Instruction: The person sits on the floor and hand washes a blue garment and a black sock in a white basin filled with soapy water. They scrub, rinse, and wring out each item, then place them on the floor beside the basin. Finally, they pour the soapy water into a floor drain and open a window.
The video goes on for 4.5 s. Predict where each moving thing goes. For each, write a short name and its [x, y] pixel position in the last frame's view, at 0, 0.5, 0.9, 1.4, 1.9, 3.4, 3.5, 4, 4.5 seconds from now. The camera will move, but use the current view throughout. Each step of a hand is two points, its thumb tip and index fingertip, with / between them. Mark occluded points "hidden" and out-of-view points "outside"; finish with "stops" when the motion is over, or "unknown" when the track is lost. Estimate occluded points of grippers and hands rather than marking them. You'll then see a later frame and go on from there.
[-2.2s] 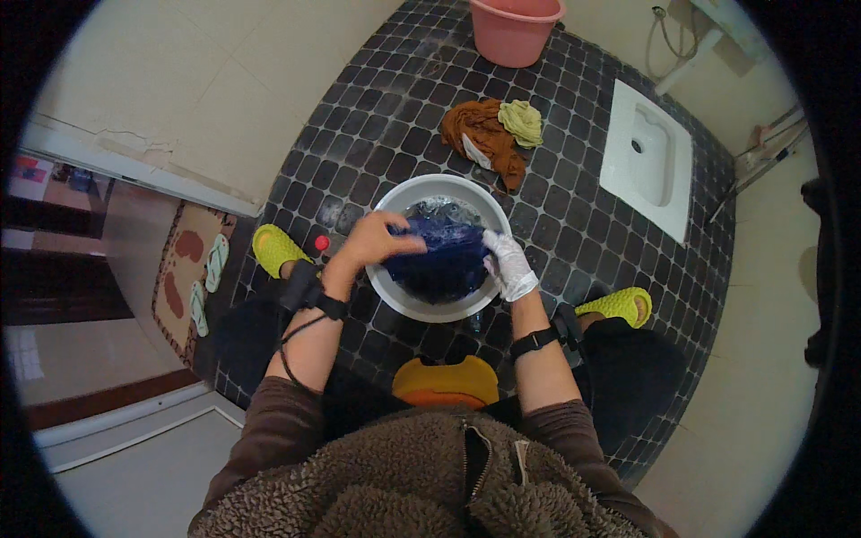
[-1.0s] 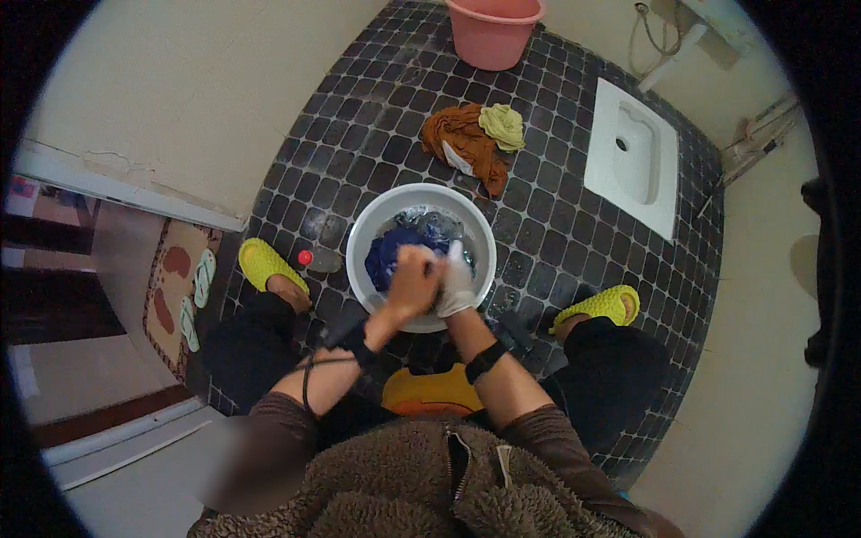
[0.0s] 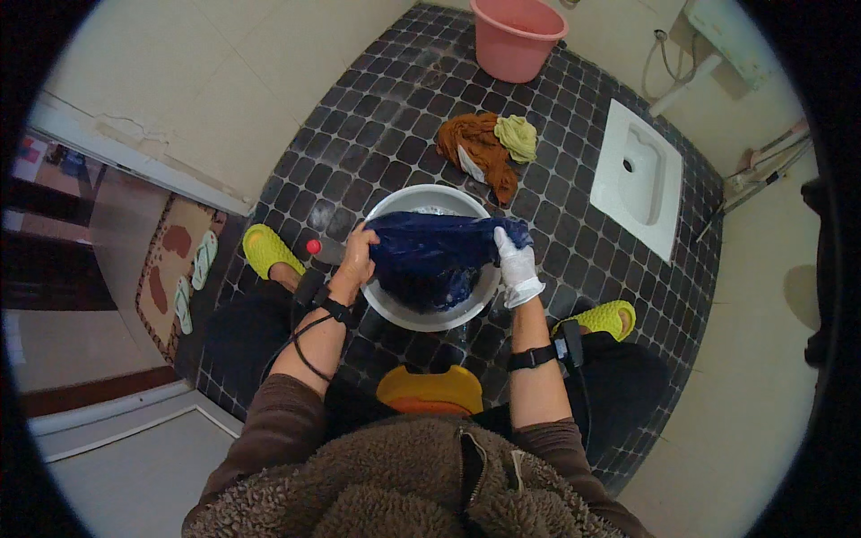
dark blue garment: [433, 256] [440, 266] [409, 262] [423, 272] [413, 259] [406, 224] [390, 224] [439, 257] [436, 241]
left hand: [380, 238]/[382, 222] [431, 271]/[432, 250] [445, 266]/[436, 277] [406, 270]/[409, 245] [453, 281]/[452, 282] [400, 177]/[396, 164] [370, 162]/[363, 141] [393, 252]/[389, 235] [444, 265]/[441, 261]
right hand: [495, 228]/[497, 224] [478, 240]/[465, 248] [423, 258]/[403, 262] [454, 248]/[455, 261] [437, 258]/[415, 263] [413, 287]/[415, 268] [426, 283]/[430, 271] [511, 229]/[492, 220] [443, 248]/[418, 255]

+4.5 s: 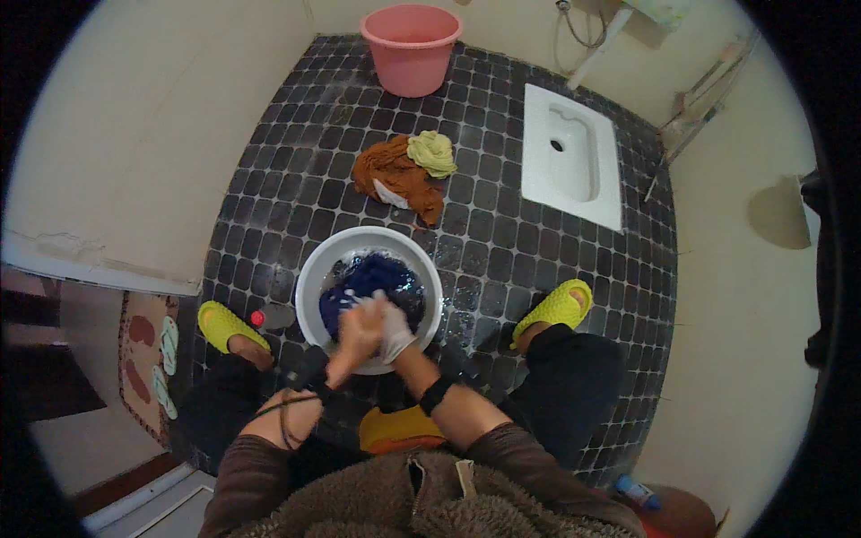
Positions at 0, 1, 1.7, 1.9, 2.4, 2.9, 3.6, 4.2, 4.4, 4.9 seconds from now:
dark blue garment: [369, 285] [372, 292] [363, 315] [348, 306] [378, 291] [375, 290] [398, 321] [371, 313] [379, 292] [379, 285]
left hand: [380, 308]/[377, 304] [352, 265]/[359, 275] [419, 334]/[416, 322] [394, 316]/[388, 316] [388, 314]/[377, 286] [407, 315]/[398, 303] [400, 306]/[388, 290] [352, 278]/[337, 278] [365, 314]/[337, 312] [380, 311]/[378, 303]
right hand: [379, 288]/[357, 300] [347, 320]/[360, 296] [399, 288]/[387, 288] [386, 302]/[375, 314] [395, 315]/[411, 296] [409, 276]/[413, 293] [412, 273]/[410, 283] [390, 290]/[398, 283] [398, 302]/[423, 294] [404, 272]/[385, 278]

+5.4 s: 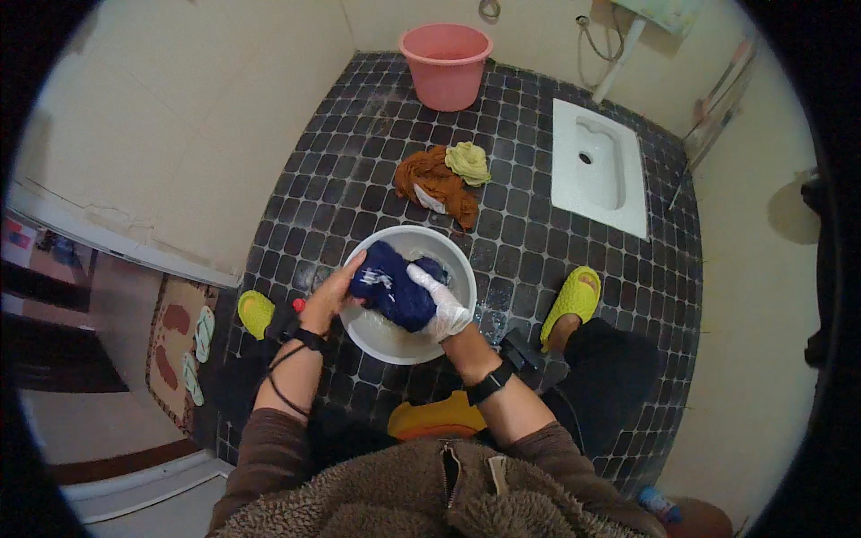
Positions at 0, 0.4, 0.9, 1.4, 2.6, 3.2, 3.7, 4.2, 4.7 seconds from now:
dark blue garment: [394, 286] [376, 285] [430, 290] [403, 283] [399, 279] [408, 258] [431, 262] [398, 270] [413, 296]
left hand: [360, 252]/[374, 266] [350, 285]/[372, 279] [416, 305]/[408, 283] [374, 272]/[377, 259] [348, 246]/[382, 249] [377, 280]/[387, 276] [430, 304]/[415, 285] [338, 257]/[370, 236] [423, 293]/[413, 269]
right hand: [412, 266]/[392, 270] [401, 288]/[378, 260] [430, 292]/[412, 295] [408, 285]/[393, 280] [405, 287]/[399, 274] [434, 261]/[410, 248] [424, 280]/[418, 269] [397, 298]/[392, 266] [388, 320]/[384, 310]

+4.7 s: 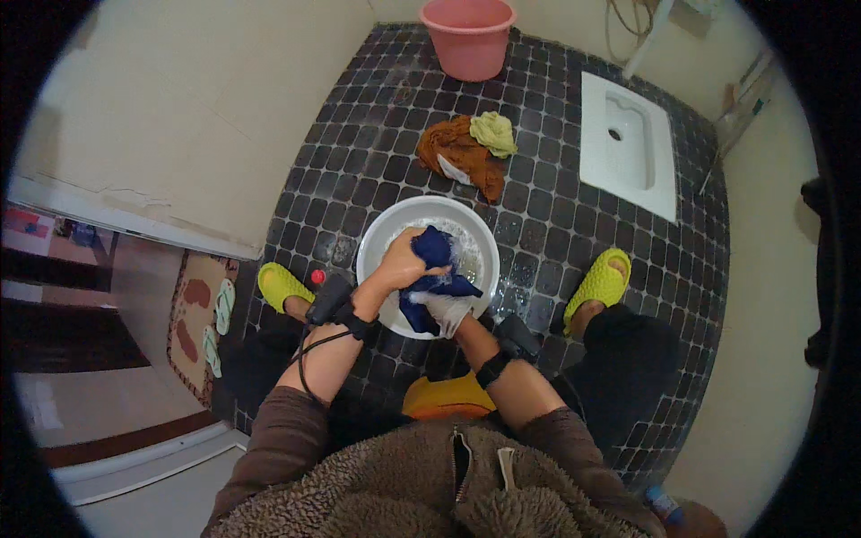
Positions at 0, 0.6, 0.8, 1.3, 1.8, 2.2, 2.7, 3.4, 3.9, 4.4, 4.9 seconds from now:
dark blue garment: [435, 269] [442, 192] [450, 146] stops
black sock: hidden hidden [417, 278] [454, 283] [428, 289] [463, 279] [434, 283] [435, 265] [445, 258] [431, 262] [444, 256]
black sock: hidden hidden hidden hidden hidden hidden hidden [435, 281] [431, 278] [420, 272] [427, 263]
left hand: [444, 267]/[433, 242] [410, 191]/[393, 183] [407, 225]/[393, 215] [470, 297]/[455, 288] [428, 266]/[426, 269] [471, 290]/[467, 286] [425, 262]/[420, 266] [435, 256]/[435, 242] [422, 270]/[419, 254] [409, 270]/[412, 252] [429, 265]/[425, 254]
right hand: [407, 294]/[404, 284] [456, 204]/[449, 205] [483, 202]/[475, 213] [465, 268]/[457, 278] [442, 277]/[445, 282] [473, 264]/[461, 274] [451, 261]/[444, 266] [468, 236]/[462, 230] [488, 244]/[485, 235] [446, 273]/[447, 265] [453, 255]/[454, 242]

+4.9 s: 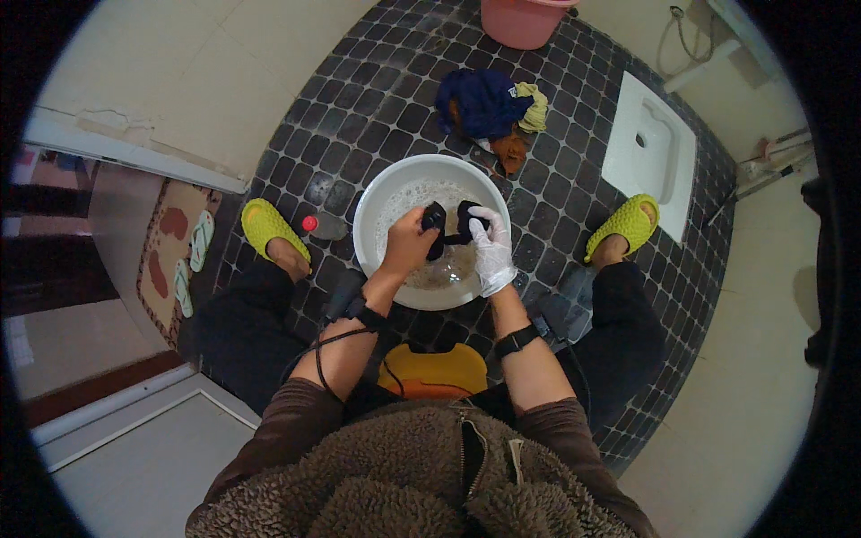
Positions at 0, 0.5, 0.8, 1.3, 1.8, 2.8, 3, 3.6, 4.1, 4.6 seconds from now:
black sock: [461, 229] [455, 215] [441, 217] [433, 192] [460, 270] [453, 253] [445, 271] [479, 231] [450, 235] [439, 245]
black sock: [435, 229] [448, 227] [434, 223] [421, 204] [415, 213] [408, 224] stops
left hand: [438, 232]/[436, 219] [447, 209]/[437, 197] [451, 207]/[446, 197] [424, 166]/[416, 163] [467, 237]/[465, 234] [425, 270]/[424, 270] [428, 271]/[426, 270] [461, 258]/[459, 251] [451, 265]/[447, 267] [441, 226]/[444, 234]
right hand: [466, 226]/[470, 213] [466, 230]/[472, 177] [437, 245]/[437, 214] [456, 234]/[455, 225] [472, 227]/[459, 230] [423, 214]/[422, 215] [428, 216]/[428, 217] [480, 212]/[482, 209] [477, 198]/[470, 195] [444, 249]/[444, 243]

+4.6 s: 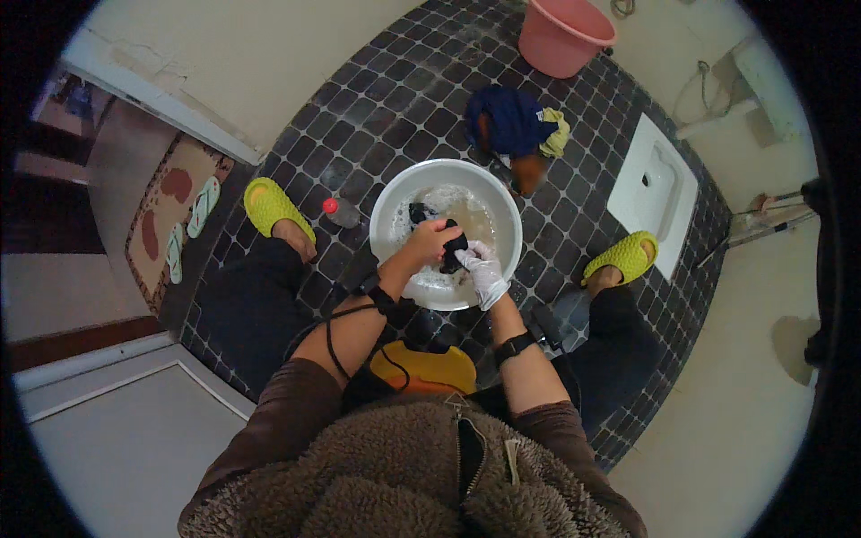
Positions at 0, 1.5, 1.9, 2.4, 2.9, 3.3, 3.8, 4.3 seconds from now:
black sock: [453, 247] [466, 229] [471, 243] [467, 238] [472, 252] [467, 241] stops
clear plastic bottle with red cap: [342, 213] [342, 213] [342, 213] [342, 213] [342, 213] [338, 208] [438, 223] [435, 219]
left hand: [460, 230]/[461, 238] [436, 210]/[431, 221] [472, 250]/[465, 241] [465, 224]/[471, 215] [373, 239]/[358, 235] [351, 212]/[333, 200] [404, 231]/[436, 200] [412, 222]/[447, 203]
right hand: [457, 253]/[457, 247] [498, 240]/[493, 238] [487, 238]/[482, 231] [486, 231]/[462, 240] [481, 238]/[475, 236] [474, 228]/[470, 218] [493, 222]/[467, 209] [490, 219]/[467, 206]

